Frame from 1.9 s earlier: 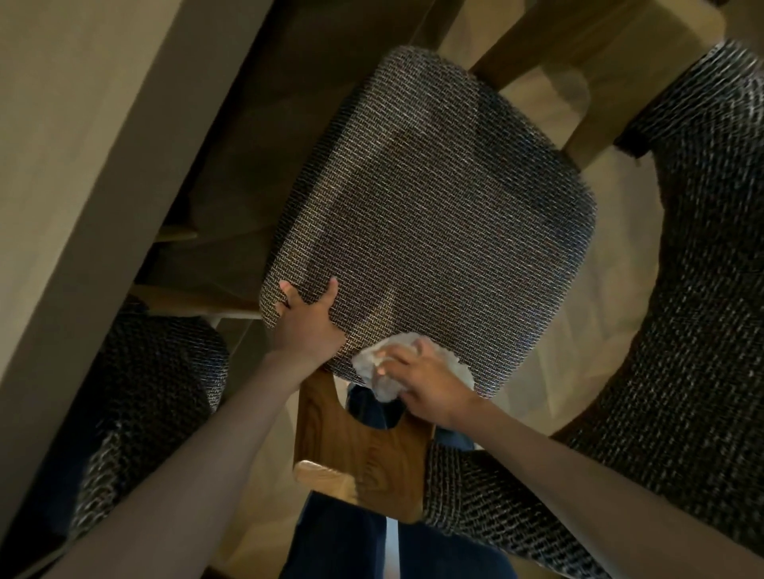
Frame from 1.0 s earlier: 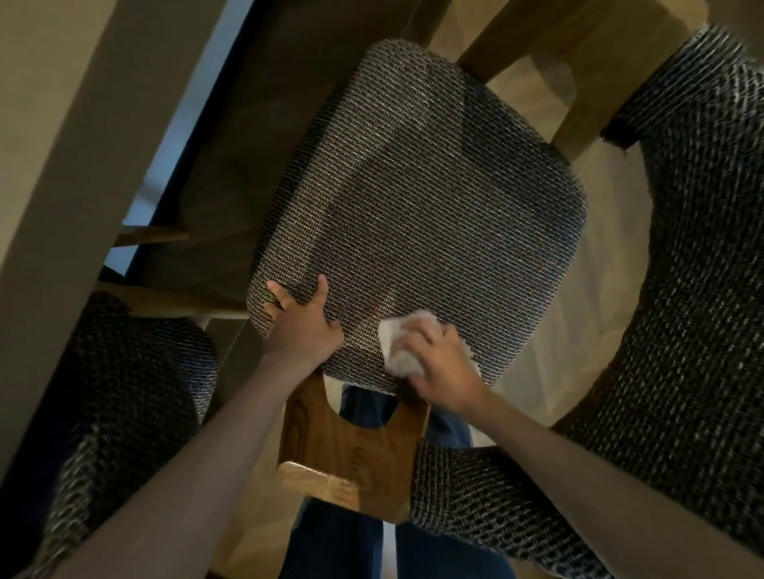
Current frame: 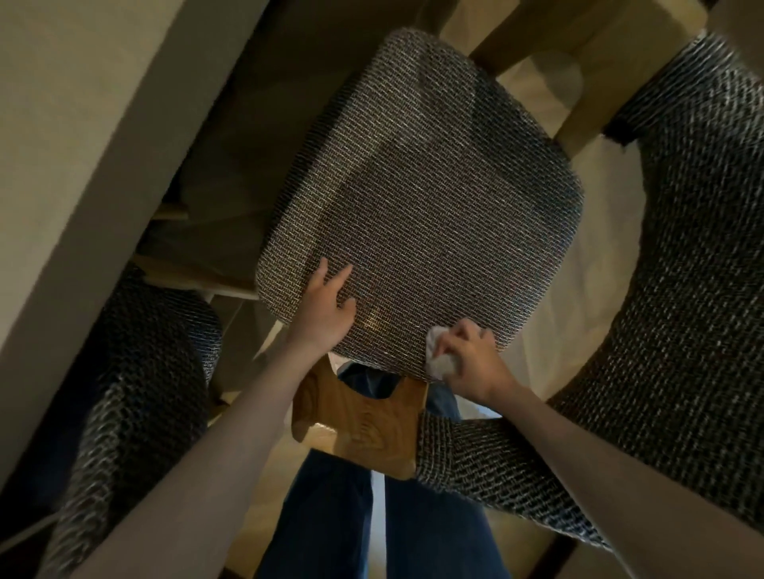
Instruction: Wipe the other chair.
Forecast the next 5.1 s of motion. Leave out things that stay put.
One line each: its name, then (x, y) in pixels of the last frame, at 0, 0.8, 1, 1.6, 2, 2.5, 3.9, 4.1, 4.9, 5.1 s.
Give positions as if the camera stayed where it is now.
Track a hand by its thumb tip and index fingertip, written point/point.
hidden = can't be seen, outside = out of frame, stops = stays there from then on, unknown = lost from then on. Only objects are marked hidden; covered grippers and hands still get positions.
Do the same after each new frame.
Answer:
light grey cleaning cloth: (444, 355) (293, 295) (324, 305) (460, 353) (495, 364) (565, 461) outside outside (592, 339) (592, 338)
tweed chair with wooden armrests: (492, 253) (492, 253) (492, 253) (492, 253) (492, 253) (523, 255) (589, 294) (591, 295) (608, 228) (608, 228)
left hand: (353, 296)/(346, 260) (285, 364)/(300, 346) (293, 369)/(314, 355) (330, 387)/(328, 363) (377, 438)/(345, 386) (341, 446)/(327, 408) outside (635, 527)/(638, 480) (536, 320)/(552, 308) (537, 322)/(552, 309)
right hand: (442, 369)/(434, 349) (291, 323)/(273, 313) (331, 338)/(296, 329) (453, 386)/(427, 371) (501, 390)/(464, 359) (553, 516)/(540, 464) outside outside (580, 332)/(604, 320) (577, 333)/(601, 321)

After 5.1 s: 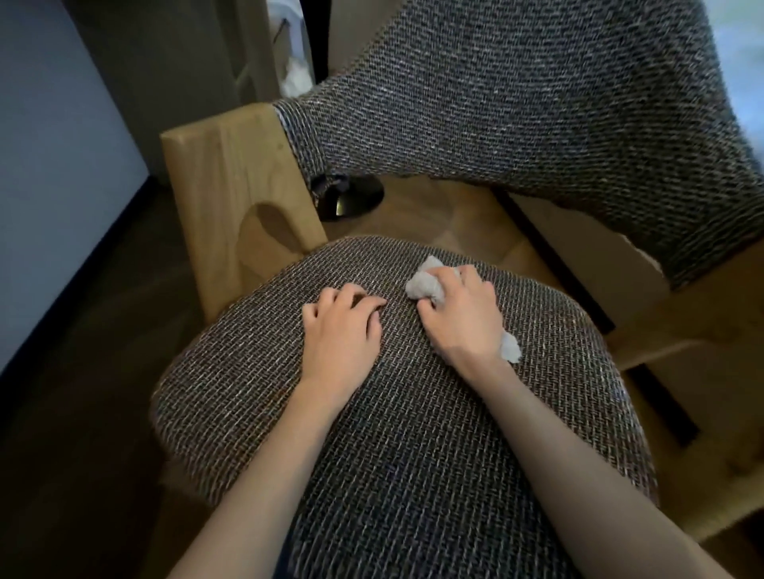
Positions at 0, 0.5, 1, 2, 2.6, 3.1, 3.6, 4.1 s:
light grey cleaning cloth: (442, 290) (494, 77) (483, 116) (435, 132) (424, 156) (380, 118) (351, 109) (317, 126)
left hand: (376, 310)/(382, 294) (389, 286)/(383, 262) (399, 284)/(382, 248) (401, 281)/(382, 246) (401, 279)/(382, 244) (399, 281)/(382, 248) (398, 283)/(380, 249) (393, 286)/(377, 253)
right hand: (423, 294)/(430, 273) (488, 100)/(493, 52) (464, 143)/(460, 115) (430, 146)/(430, 125) (412, 177)/(401, 151) (369, 145)/(366, 125) (346, 142)/(339, 113) (314, 151)/(306, 122)

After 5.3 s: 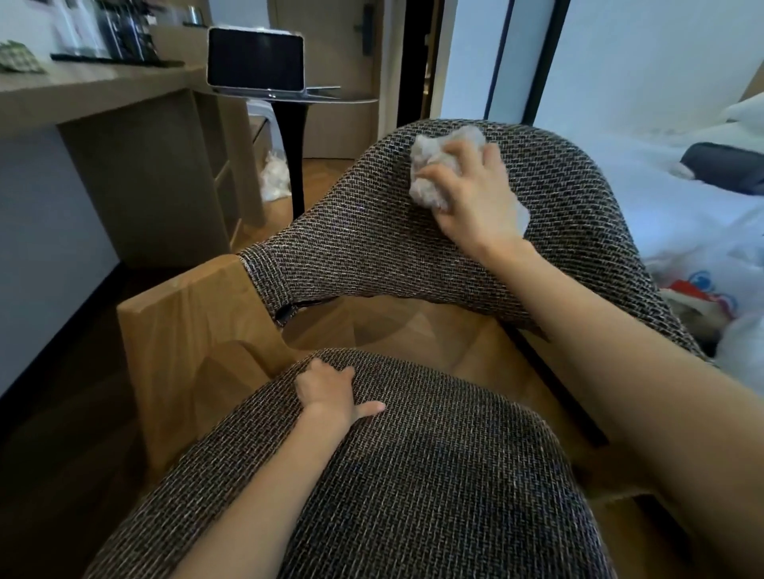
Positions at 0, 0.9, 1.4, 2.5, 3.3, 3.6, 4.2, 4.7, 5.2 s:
light grey cleaning cloth: (451, 173) (510, 197) (541, 186) (565, 348) (662, 503) (693, 543) (612, 539) (585, 507) (650, 429)
left hand: (386, 403)/(346, 363) (418, 407)/(403, 374) (415, 407)/(404, 375) (444, 444)/(431, 405) (451, 471)/(438, 428) (451, 492)/(440, 445) (593, 569)/(544, 462) (594, 511)/(579, 445) (667, 433)/(658, 410)
right hand: (439, 202)/(429, 173) (495, 229)/(484, 198) (529, 216)/(509, 185) (578, 362)/(553, 347) (655, 549)/(624, 489) (637, 569)/(613, 534) outside/(647, 558) outside outside

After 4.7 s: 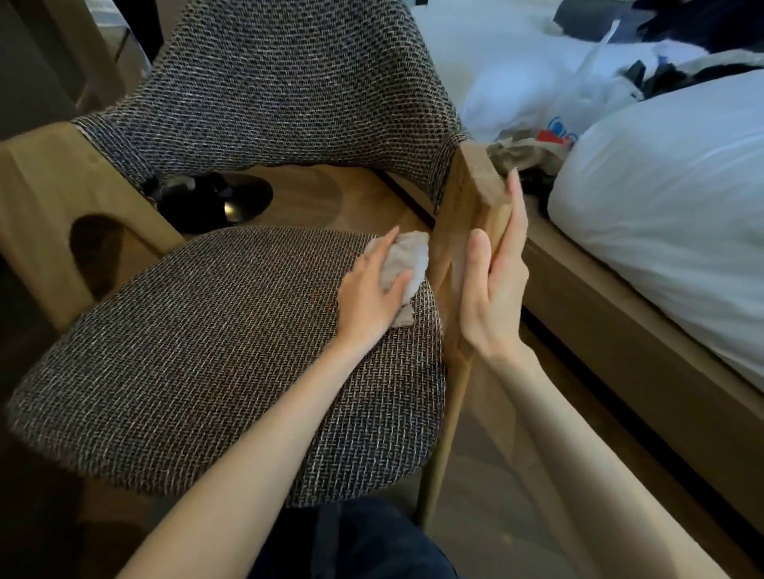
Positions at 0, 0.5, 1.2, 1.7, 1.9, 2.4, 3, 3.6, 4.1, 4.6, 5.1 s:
light grey cleaning cloth: (403, 267) (430, 193) (436, 283) (400, 359) (339, 356) (267, 317) (149, 289) (160, 302) (300, 257) (257, 282) outside
left hand: (408, 267)/(396, 225) (437, 190)/(435, 179) (446, 253)/(445, 238) (407, 309)/(406, 290) (318, 313)/(314, 296) (122, 365)/(113, 338) (91, 347)/(69, 331) (89, 349)/(68, 332) (160, 342)/(148, 315) (158, 339)/(151, 317) outside
right hand: (480, 224)/(517, 173) (500, 227)/(512, 181) (503, 233)/(508, 188) (479, 294)/(499, 249) (392, 342)/(376, 304) (211, 350)/(212, 308) (132, 304)/(121, 285) (152, 319)/(139, 301) (278, 268)/(282, 242) (240, 300)/(242, 274) outside

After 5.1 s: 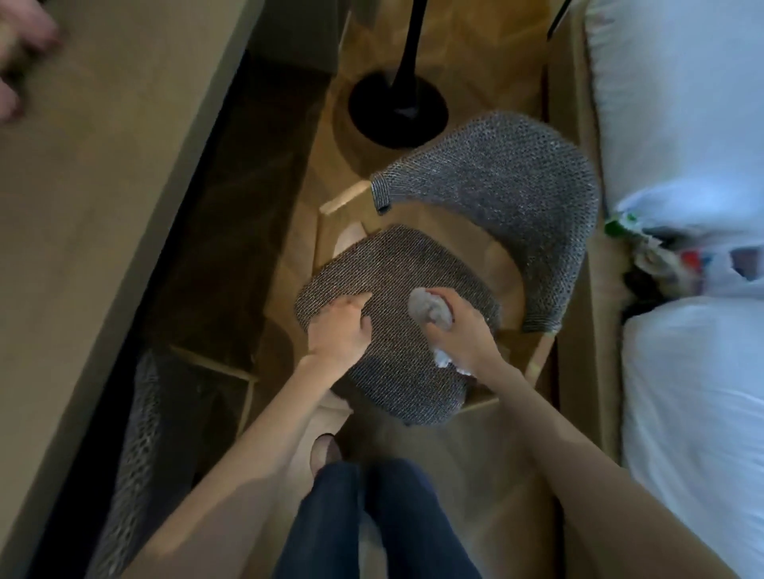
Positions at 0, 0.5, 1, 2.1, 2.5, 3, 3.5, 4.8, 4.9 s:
light grey cleaning cloth: (433, 316) (565, 321) (570, 324) (468, 407) (467, 405) (460, 422) (393, 442) (402, 451) (400, 451)
tweed chair with wooden armrests: (436, 269) (436, 261) (434, 273) (403, 291) (398, 301) stops
left hand: (367, 313)/(367, 286) (494, 342)/(483, 314) (556, 373)/(530, 344) (414, 436)/(399, 413) (406, 430)/(396, 420) (396, 444)/(382, 417) (374, 450)/(375, 438) (374, 463)/(374, 456) (375, 463)/(373, 455)
right hand: (423, 324)/(426, 296) (563, 333)/(552, 298) (572, 335)/(543, 314) (464, 416)/(450, 392) (458, 413)/(454, 393) (437, 430)/(460, 414) (394, 446)/(384, 448) (395, 471)/(391, 455) (401, 463)/(393, 452)

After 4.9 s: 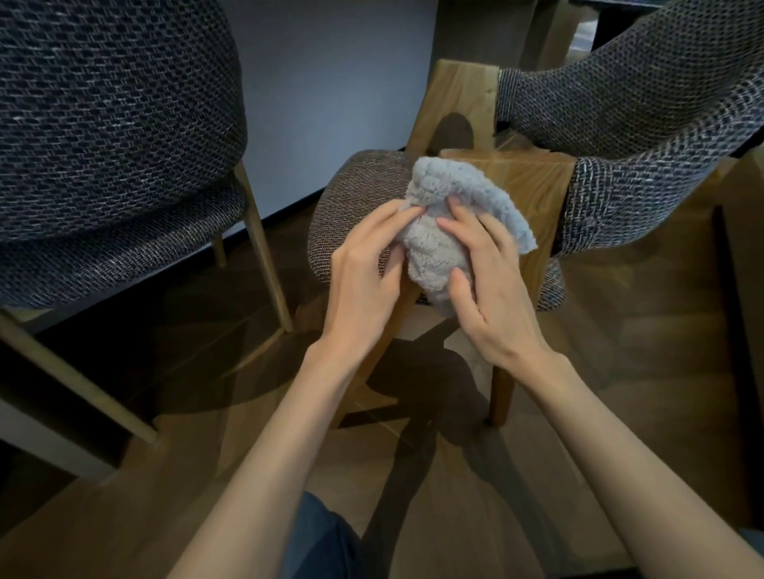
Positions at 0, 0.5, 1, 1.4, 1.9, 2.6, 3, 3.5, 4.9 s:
light grey cleaning cloth: (456, 223) (426, 238) (398, 300) (408, 286) (388, 327) (359, 378) (346, 405) (352, 402) (525, 262)
left hand: (401, 244)/(408, 200) (401, 253)/(397, 198) (363, 322)/(364, 277) (374, 306)/(374, 256) (363, 350)/(360, 304) (341, 395)/(338, 360) (328, 418)/(328, 388) (333, 406)/(330, 381) (492, 280)/(489, 238)
right hand: (447, 266)/(442, 215) (419, 265)/(443, 206) (396, 326)/(420, 287) (403, 307)/(450, 267) (391, 348)/(416, 314) (360, 395)/(366, 365) (355, 421)/(353, 402) (359, 406)/(356, 392) (548, 285)/(549, 264)

